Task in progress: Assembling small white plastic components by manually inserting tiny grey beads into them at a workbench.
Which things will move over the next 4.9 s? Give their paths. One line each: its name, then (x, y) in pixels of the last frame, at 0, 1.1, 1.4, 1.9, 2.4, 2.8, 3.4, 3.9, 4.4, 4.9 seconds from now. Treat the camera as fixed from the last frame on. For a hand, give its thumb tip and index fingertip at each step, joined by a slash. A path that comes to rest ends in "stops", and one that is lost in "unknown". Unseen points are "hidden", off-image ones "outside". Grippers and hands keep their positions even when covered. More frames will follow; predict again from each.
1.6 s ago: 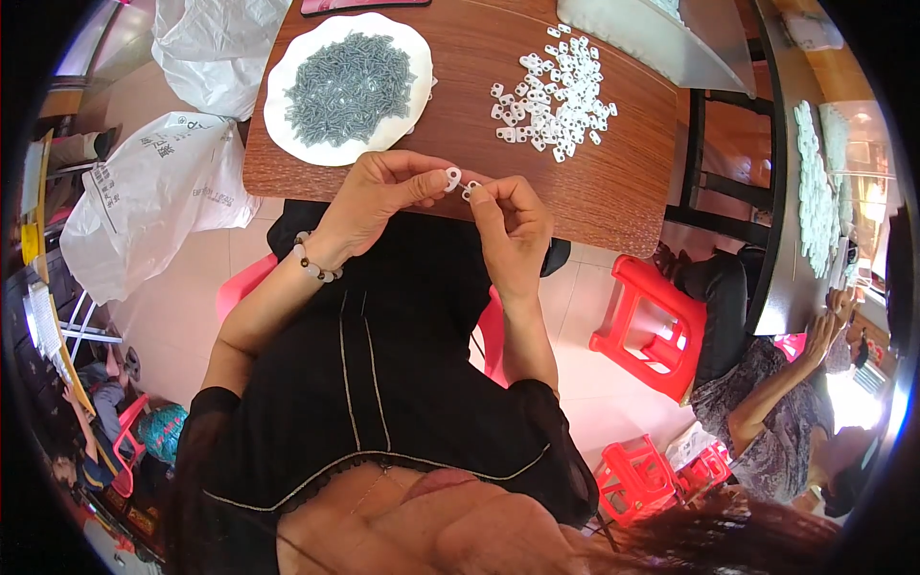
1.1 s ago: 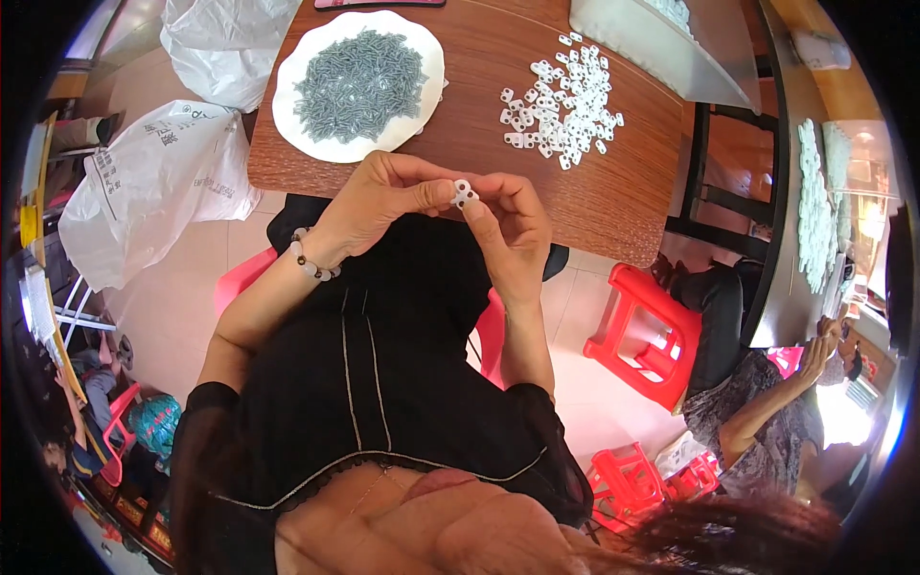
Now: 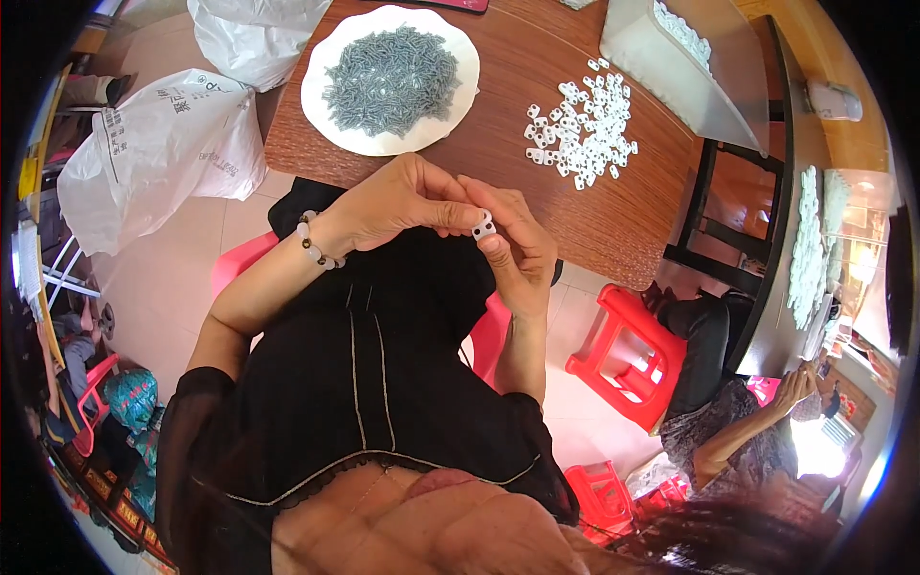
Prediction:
white two-hole plastic piece: (483, 221) (489, 236) (471, 208) (485, 201) (492, 210) (489, 216) (489, 203) hidden hidden hidden
white two-hole plastic piece: (484, 231) hidden hidden (484, 205) (493, 215) (490, 221) (489, 206) hidden hidden hidden
left hand: (478, 218)/(476, 223) (481, 241)/(486, 238) (460, 200)/(464, 209) (470, 192)/(477, 201) (480, 206)/(489, 208) (480, 211)/(485, 220) (476, 196)/(486, 210) (454, 192)/(461, 210) (460, 191)/(462, 210) (428, 182)/(432, 194)
right hand: (479, 237)/(475, 190) (478, 240)/(471, 211) (472, 216)/(462, 186) (486, 214)/(476, 180) (498, 227)/(478, 182) (495, 232)/(475, 192) (501, 217)/(483, 182) (735, 67)/(746, 61) (547, 150)/(549, 142) (454, 142)/(470, 122)

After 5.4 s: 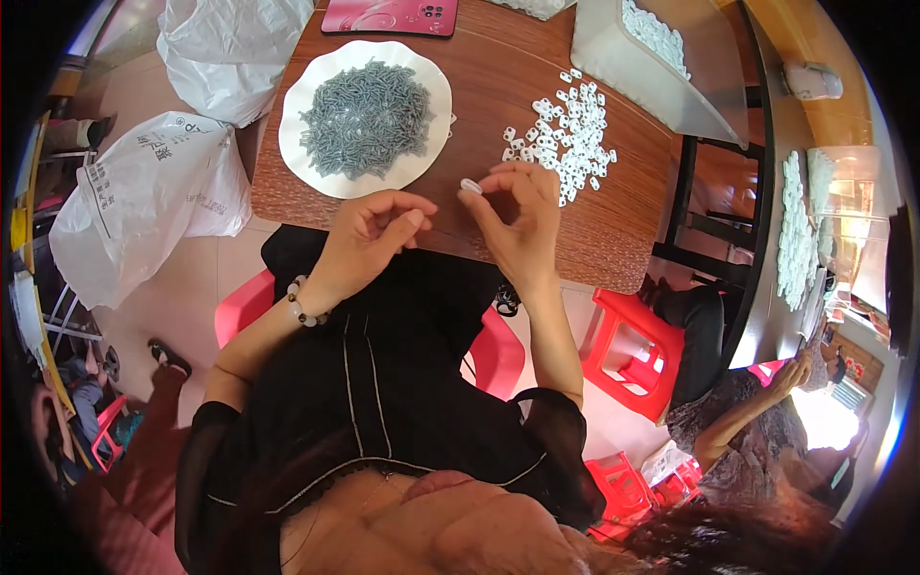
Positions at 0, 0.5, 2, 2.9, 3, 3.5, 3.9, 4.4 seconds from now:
white two-hole plastic piece: (470, 187) (468, 221) (474, 213) stops
white two-hole plastic piece: hidden hidden (500, 174) (480, 189) (481, 190) (489, 198) (488, 195) hidden
tiny grey bead: hidden hidden hidden (465, 180) (467, 183) (479, 200) (480, 196) hidden
left hand: (419, 215)/(429, 219) (465, 222)/(453, 218) (390, 126)/(387, 122) (455, 169)/(464, 177) (457, 171)/(467, 179) (472, 184)/(480, 192) (469, 184)/(478, 188) (471, 192)/(471, 197)
right hand: (474, 197)/(490, 190) (505, 195)/(513, 182) (501, 179)/(506, 170) (484, 195)/(484, 192) (486, 197)/(485, 194) (495, 203)/(492, 203) (495, 201)/(491, 201) (490, 193)/(490, 202)

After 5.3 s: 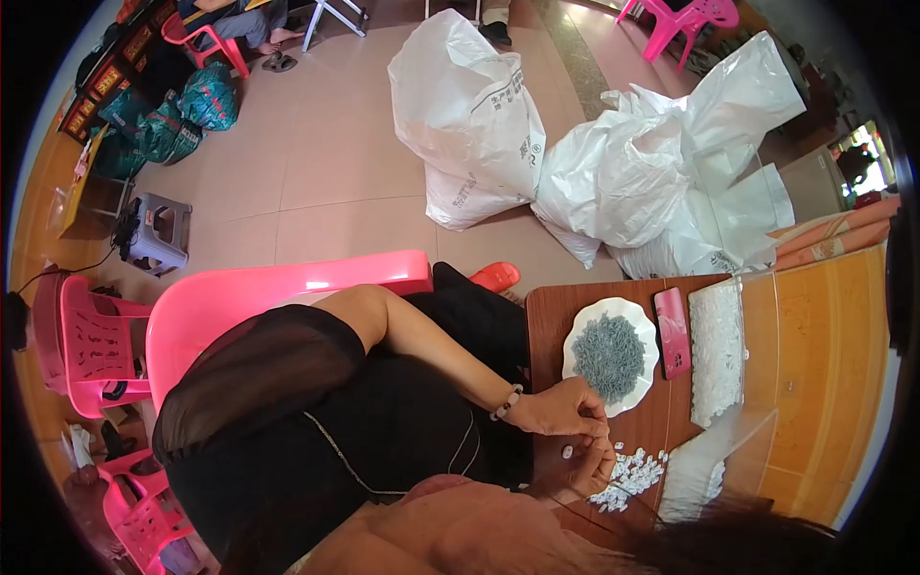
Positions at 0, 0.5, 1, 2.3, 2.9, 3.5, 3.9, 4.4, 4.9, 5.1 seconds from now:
white two-hole plastic piece: (566, 451) hidden hidden hidden (568, 449) (573, 457) (570, 460) (568, 461) (564, 469) (565, 475)
white two-hole plastic piece: hidden hidden (588, 448) (575, 467) (577, 493) (567, 477) (564, 474) (563, 472) (564, 472) (561, 481)
tiny grey bead: hidden hidden (591, 442) (577, 461) (579, 487) (571, 476) (565, 468) hidden hidden hidden
left hand: (602, 435)/(597, 436) (593, 428)/(590, 434) (594, 433)/(591, 443) (582, 449)/(570, 459) (560, 455)/(578, 447) (582, 451)/(565, 458) (582, 453)/(563, 460) (578, 457)/(562, 461) (575, 466)/(558, 469) (575, 473)/(558, 475)
right hand: (607, 441)/(589, 444) (591, 443)/(586, 441) (592, 454)/(586, 452) (579, 475)/(575, 470) (577, 501)/(575, 497) (571, 482)/(566, 480) (566, 478)/(564, 478) (564, 476)/(561, 478) (561, 477)/(563, 476) (566, 484)/(575, 468)

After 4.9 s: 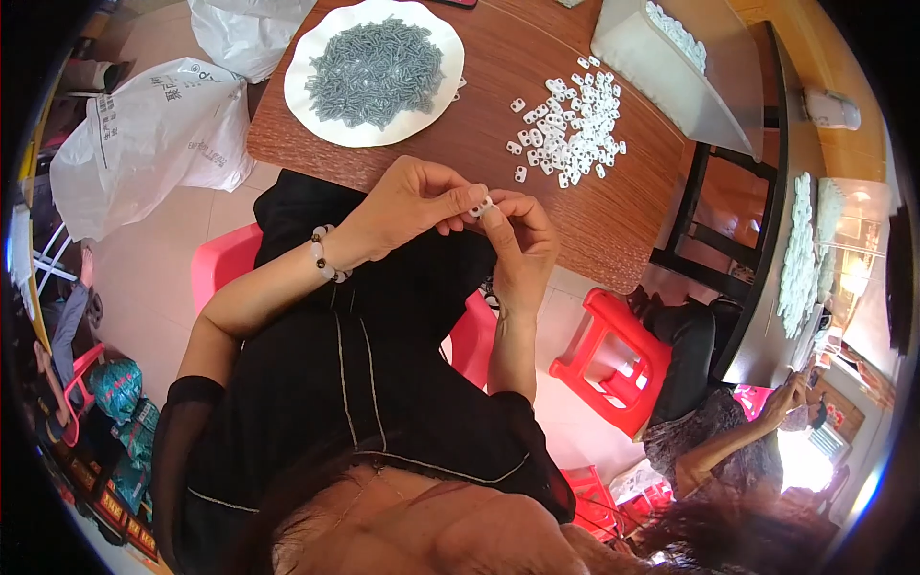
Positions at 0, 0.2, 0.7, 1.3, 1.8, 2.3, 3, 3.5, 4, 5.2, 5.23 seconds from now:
white two-hole plastic piece: (477, 207) (484, 214) (489, 223) (490, 232) (490, 239) (485, 239) (495, 193) (496, 196) (498, 194) (610, 111) (642, 95)
white two-hole plastic piece: (487, 206) (493, 221) (496, 231) (495, 237) (493, 241) (486, 242) (497, 195) (498, 199) (500, 197) (610, 113) (642, 97)
left hand: (481, 192)/(479, 210) (487, 200)/(483, 219) (491, 211)/(483, 234) (497, 220)/(485, 240) (495, 229)/(480, 246) (488, 230)/(475, 244) (491, 177)/(490, 206) (493, 183)/(488, 209) (496, 184)/(492, 210) (483, 166)/(500, 177) (478, 167)/(495, 178)
right hand: (490, 214)/(494, 209) (496, 220)/(491, 190) (498, 241)/(485, 198) (493, 252)/(486, 200) (490, 256)/(485, 205) (479, 250)/(476, 207) (521, 201)/(492, 167) (518, 203)/(492, 170) (516, 205)/(497, 170) (609, 111)/(609, 101) (642, 94)/(641, 86)

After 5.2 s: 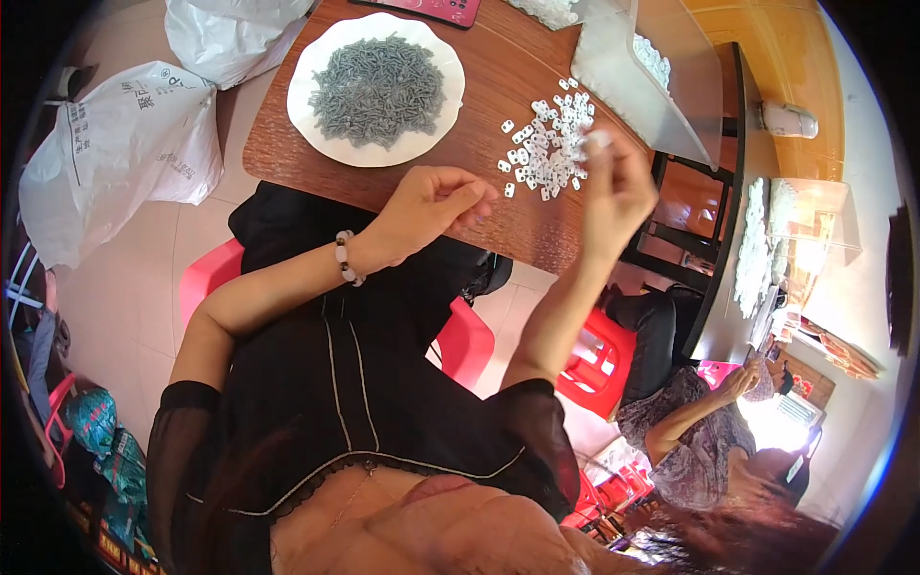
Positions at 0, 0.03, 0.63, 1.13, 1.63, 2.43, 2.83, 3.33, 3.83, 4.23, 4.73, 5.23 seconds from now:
white two-hole plastic piece: (597, 139) (624, 126) hidden hidden hidden hidden hidden hidden hidden hidden hidden hidden
white two-hole plastic piece: (597, 141) (624, 127) hidden hidden hidden hidden hidden hidden hidden hidden hidden hidden
white two-hole plastic piece: hidden hidden hidden hidden (557, 140) (511, 186) (495, 181) (473, 183) (441, 147) (401, 117) hidden hidden
left hand: (484, 186)/(497, 195) (479, 188)/(492, 196) (448, 197)/(457, 210) (447, 198)/(456, 211) (445, 199)/(454, 212) (380, 110)/(377, 98) (386, 102)/(384, 94) (418, 122)/(412, 114) (392, 102)/(388, 102) (388, 91)/(395, 84) (388, 105)/(387, 101) (393, 95)/(388, 99)
right hand: (596, 139)/(595, 129) (625, 125)/(623, 116) (614, 127)/(614, 124) (565, 158)/(571, 147) (558, 148)/(560, 145) (513, 188)/(508, 182) (495, 185)/(495, 181) (475, 186)/(475, 183) (444, 150)/(443, 147) (413, 116)/(400, 110) (402, 111)/(402, 115) (399, 120)/(404, 121)

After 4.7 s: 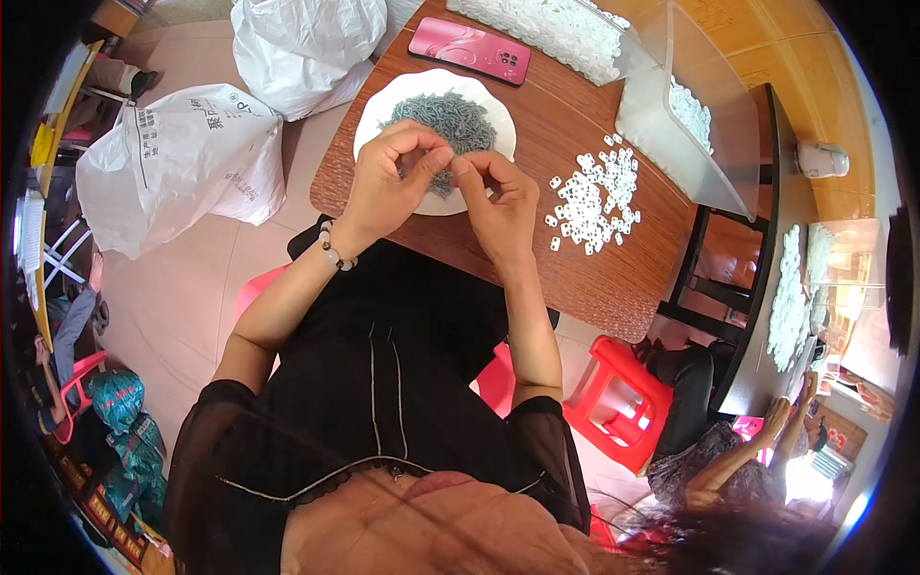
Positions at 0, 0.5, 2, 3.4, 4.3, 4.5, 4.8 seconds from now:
white two-hole plastic piece: hidden hidden (518, 249) (512, 254) (526, 255) (547, 247) (567, 246)
tiny grey bead: hidden hidden (518, 248) (516, 254) (532, 270) (532, 270) hidden
left hand: (445, 159)/(444, 154) (449, 150)/(445, 153) (505, 243)/(504, 250) (499, 247)/(494, 249) (501, 239)/(503, 238) (507, 252)/(508, 239) (523, 274)/(524, 258)
right hand: (457, 165)/(457, 168) (454, 174)/(459, 175) (514, 259)/(521, 246) (517, 257)/(513, 260) (532, 258)/(525, 261) (550, 250)/(541, 254) (574, 251)/(564, 249)

